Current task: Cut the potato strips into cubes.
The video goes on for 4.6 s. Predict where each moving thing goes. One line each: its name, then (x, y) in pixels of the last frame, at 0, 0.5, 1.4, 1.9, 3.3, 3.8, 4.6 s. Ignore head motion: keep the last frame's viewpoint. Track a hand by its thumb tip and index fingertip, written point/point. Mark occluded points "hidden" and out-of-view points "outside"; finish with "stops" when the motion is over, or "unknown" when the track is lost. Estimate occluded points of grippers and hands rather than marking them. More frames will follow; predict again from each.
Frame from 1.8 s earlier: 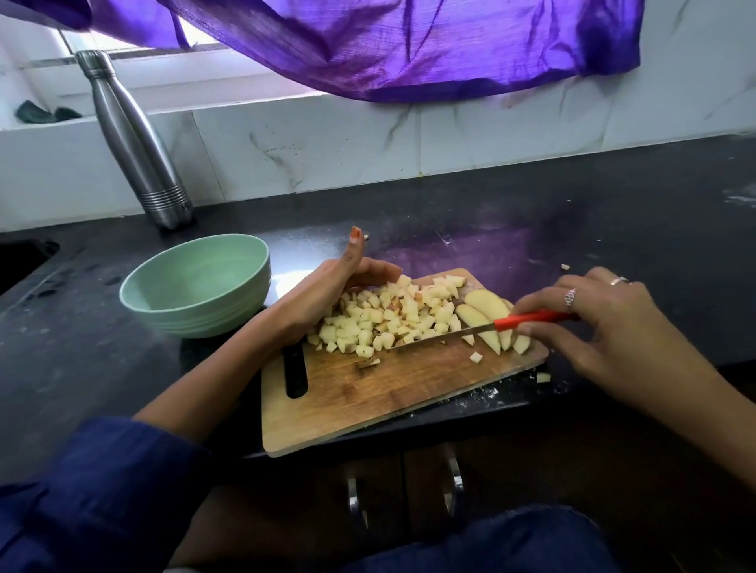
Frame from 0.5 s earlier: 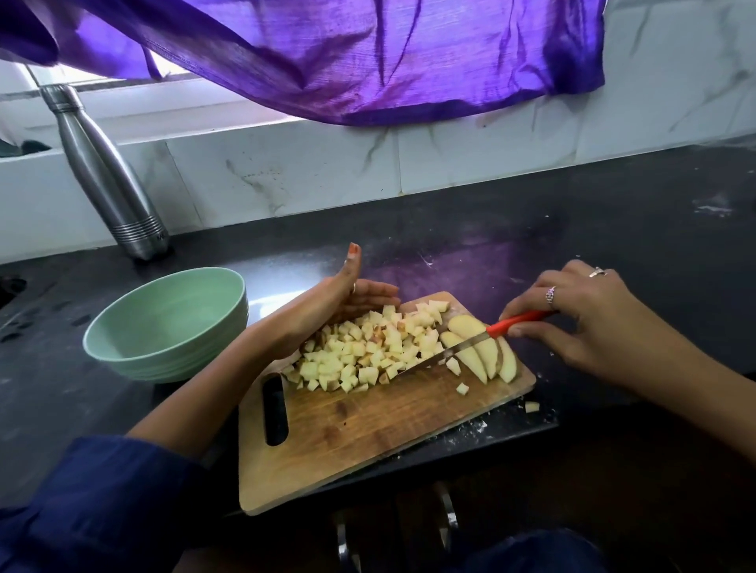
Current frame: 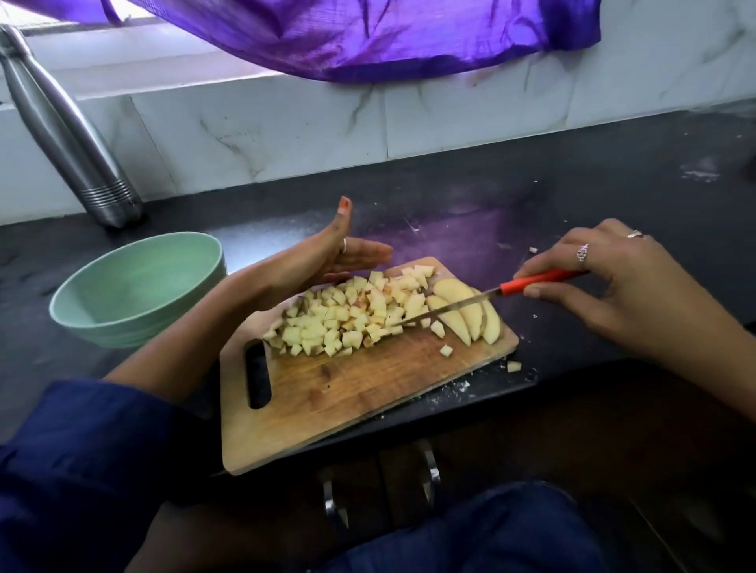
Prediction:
knife with orange handle: (489, 294) (528, 318) (600, 304) (538, 375) (428, 429) (378, 450) (376, 431)
potato slice: (450, 319) (450, 319) (458, 328) (365, 367) (334, 401) (333, 412) (332, 409)
left hand: (352, 201)/(395, 256) (421, 276)/(422, 259) (447, 324)/(459, 321) (339, 376)/(357, 355) (346, 416)/(316, 370) (339, 437)/(323, 390) (329, 427)/(326, 396)
right hand: (529, 289)/(508, 278) (566, 323)/(549, 305) (644, 319)/(638, 291) (571, 400)/(566, 379) (446, 458)/(451, 455) (419, 470)/(396, 473) (377, 458)/(388, 473)

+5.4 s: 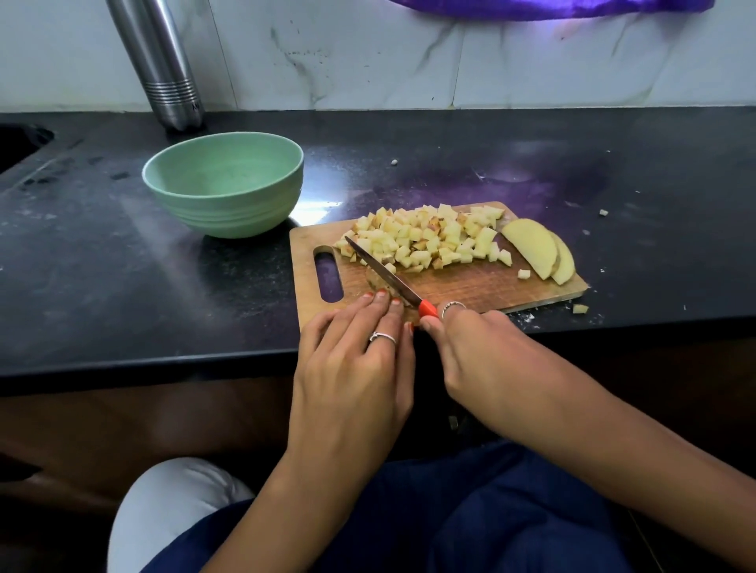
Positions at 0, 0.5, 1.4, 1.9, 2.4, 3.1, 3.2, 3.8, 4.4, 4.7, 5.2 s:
knife with orange handle: (413, 299) (424, 308) (454, 331) (488, 323) (482, 341) (430, 315) (430, 327) (437, 345) (434, 322) (421, 341) (401, 312)
potato slice: (384, 287) (393, 292) (395, 295) (376, 283) (388, 291) (383, 283) (385, 287) (380, 297) (369, 298) stops
left hand: (405, 324)/(395, 304) (401, 312)/(381, 289) (401, 312)/(387, 292) (411, 279)/(386, 290) (380, 296)/(389, 292) (380, 295)/(379, 290) (380, 294)/(378, 290) (367, 298)/(369, 292) (365, 302)/(366, 291) (360, 300)/(362, 292) (360, 299)/(360, 293)
right hand: (414, 315)/(439, 345) (421, 323)/(451, 356) (459, 354)/(464, 340) (490, 337)/(526, 375) (489, 349)/(503, 393) (441, 330)/(442, 323) (450, 347)/(444, 319) (448, 350)/(444, 349) (440, 327)/(443, 335) (427, 350)/(431, 368) (406, 317)/(421, 333)

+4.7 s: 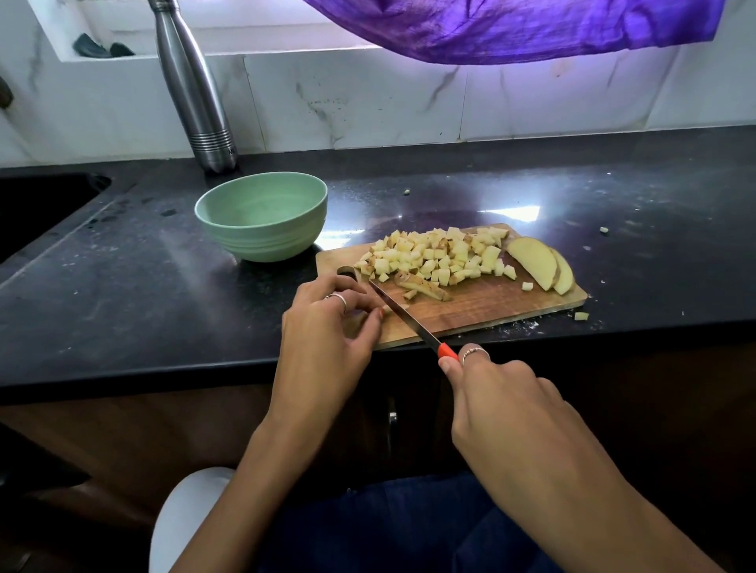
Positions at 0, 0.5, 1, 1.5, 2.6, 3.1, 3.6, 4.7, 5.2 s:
knife with orange handle: (433, 343) (416, 319) (488, 346) (527, 343) (541, 312) (487, 291) (508, 325) (436, 322) (439, 323)
potato strip with skin: (423, 287) (423, 287) (423, 287) (423, 287) (433, 261) (416, 228) (396, 311) (392, 313) (389, 315)
left hand: (379, 311)/(381, 303) (379, 310)/(378, 305) (389, 297)/(387, 292) (422, 270)/(438, 263) (444, 261)/(443, 245) (418, 214)/(406, 207) (405, 322)/(406, 299) (399, 316)/(397, 309) (390, 320)/(386, 293)
right hand: (438, 348)/(443, 368) (420, 323)/(434, 339) (496, 339)/(535, 391) (535, 337)/(574, 392) (563, 311)/(569, 343) (501, 278)/(504, 273) (527, 333)/(528, 346) (444, 371)/(424, 294) (457, 387)/(446, 321)

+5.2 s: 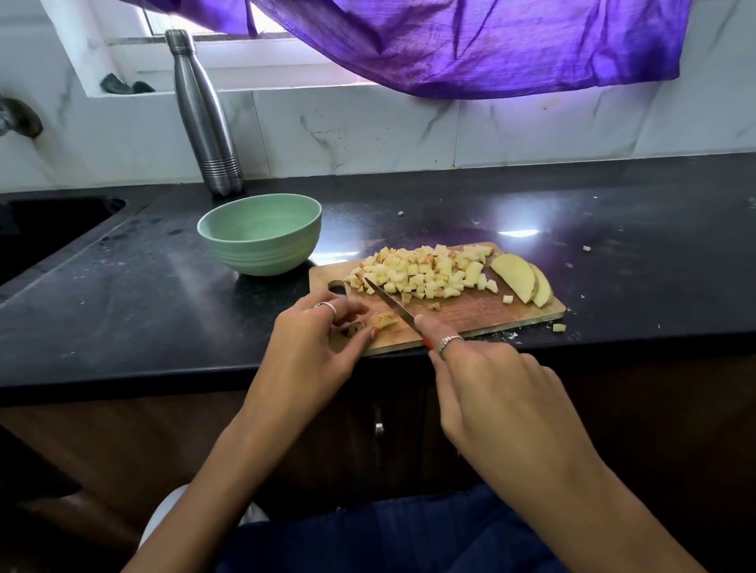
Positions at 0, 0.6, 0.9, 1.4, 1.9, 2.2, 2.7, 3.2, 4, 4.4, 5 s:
knife with orange handle: (419, 330) (426, 332) (405, 333) (406, 342) (387, 323) (394, 339) (401, 330) (383, 330) (395, 332) (391, 338) (404, 338)
right hand: (436, 392)/(426, 328) (432, 348)/(416, 277) (421, 384)/(407, 327) (434, 437)/(419, 357) (397, 364)/(386, 318) (420, 422)/(405, 355) (414, 380)/(407, 330) (404, 414)/(395, 346) (401, 365)/(386, 310) (405, 400)/(397, 338) (413, 339)/(395, 294)

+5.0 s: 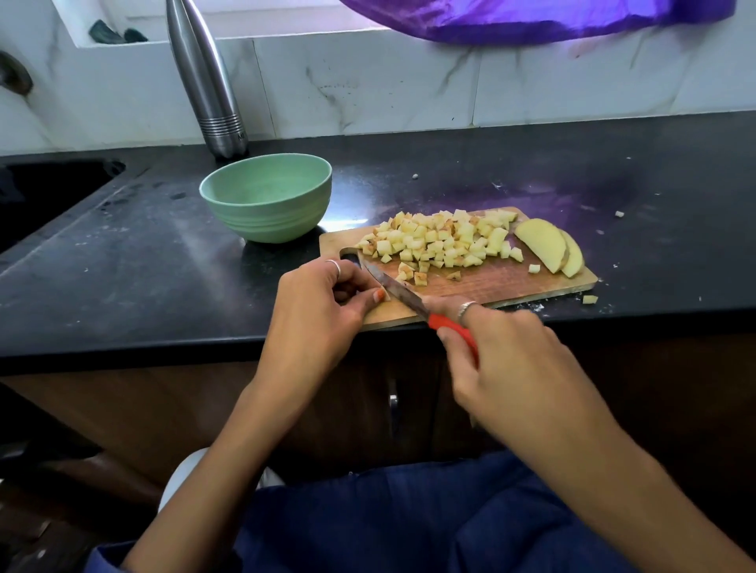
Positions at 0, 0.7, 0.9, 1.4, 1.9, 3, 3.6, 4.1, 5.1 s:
knife with orange handle: (423, 311) (513, 281) (521, 299) (516, 299) (516, 295) (544, 265) (507, 282) (445, 327) (418, 299)
potato slice: (541, 242) (541, 242) (541, 242) (541, 242) (533, 246) (392, 291) stops
left hand: (380, 291)/(381, 286) (405, 256)/(405, 243) (401, 240)/(408, 233) (535, 237)/(567, 220) (540, 234)/(554, 226) (382, 288)/(381, 282) (398, 310)/(380, 286) (406, 310)/(387, 281) (409, 303)/(383, 286)
right hand: (433, 312)/(414, 263) (541, 282)/(529, 253) (550, 298)/(533, 268) (543, 298)/(533, 282) (544, 289)/(534, 281) (573, 272)/(563, 250) (530, 298)/(524, 290) (457, 339)/(451, 348) (420, 333)/(426, 316)

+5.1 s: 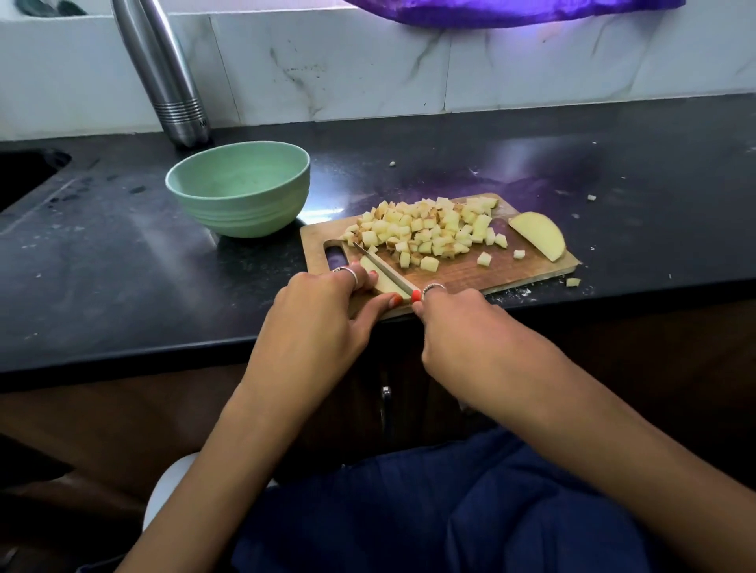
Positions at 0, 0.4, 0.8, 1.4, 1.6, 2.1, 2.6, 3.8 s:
knife with orange handle: (410, 289) (409, 291) (420, 305) (413, 314) (403, 306) (399, 303) (429, 289) (426, 292)
potato slice: (385, 279) (384, 282) (381, 283) (378, 283) (377, 285) (374, 293) (375, 286) (370, 282)
left hand: (402, 294)/(374, 278) (401, 300)/(373, 277) (386, 298)/(371, 268) (387, 300)/(368, 271) (380, 299)/(369, 274) (382, 293)/(370, 277) (409, 279)/(373, 275) (362, 289)/(357, 293)
right hand: (415, 324)/(419, 306) (439, 306)/(425, 264) (420, 323)/(432, 330) (410, 335)/(412, 322) (402, 337)/(412, 298) (423, 348)/(417, 303) (433, 314)/(438, 313) (429, 304)/(428, 302)

